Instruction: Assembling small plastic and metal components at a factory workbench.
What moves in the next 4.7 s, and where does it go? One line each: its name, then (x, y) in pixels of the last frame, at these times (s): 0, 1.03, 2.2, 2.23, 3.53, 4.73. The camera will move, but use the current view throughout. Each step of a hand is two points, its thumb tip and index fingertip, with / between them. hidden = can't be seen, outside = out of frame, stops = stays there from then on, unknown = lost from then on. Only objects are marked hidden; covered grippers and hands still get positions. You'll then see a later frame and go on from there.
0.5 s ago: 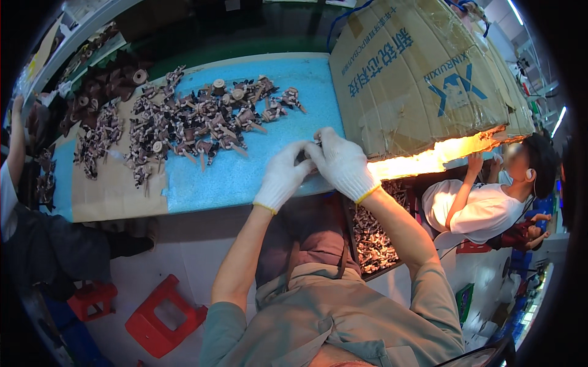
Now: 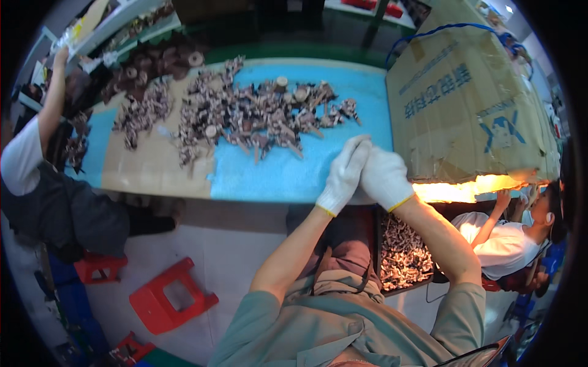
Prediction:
brown plastic figurine: (344, 150) (300, 132) hidden hidden hidden hidden
small round brown plastic base: hidden hidden (378, 194) (372, 194) (373, 163) (373, 163)
small round brown plastic base: hidden hidden (376, 204) (370, 204) (350, 164) hidden
left hand: (366, 149)/(367, 138) (297, 125)/(292, 110) (366, 190)/(365, 185) (368, 194)/(367, 192) (354, 154)/(348, 159) (351, 186)/(349, 172)
right hand: (363, 164)/(368, 155) (374, 198)/(370, 189) (385, 194)/(377, 191) (378, 192)/(371, 189) (393, 247)/(395, 240) (368, 184)/(377, 170)

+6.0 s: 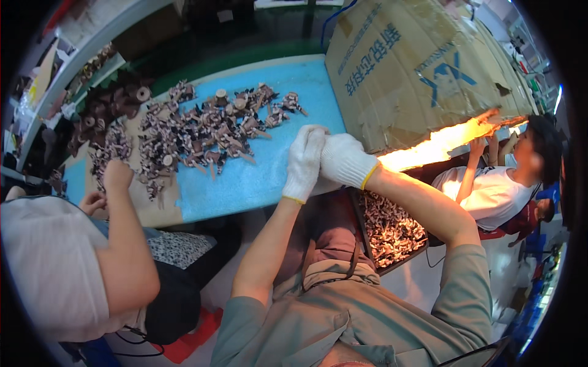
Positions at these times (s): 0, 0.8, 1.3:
left hand: (320, 132)/(324, 130) (240, 143)/(229, 133) (319, 143)/(312, 139)
right hand: (324, 159)/(326, 155) (312, 197)/(306, 192) (390, 216)/(396, 212)

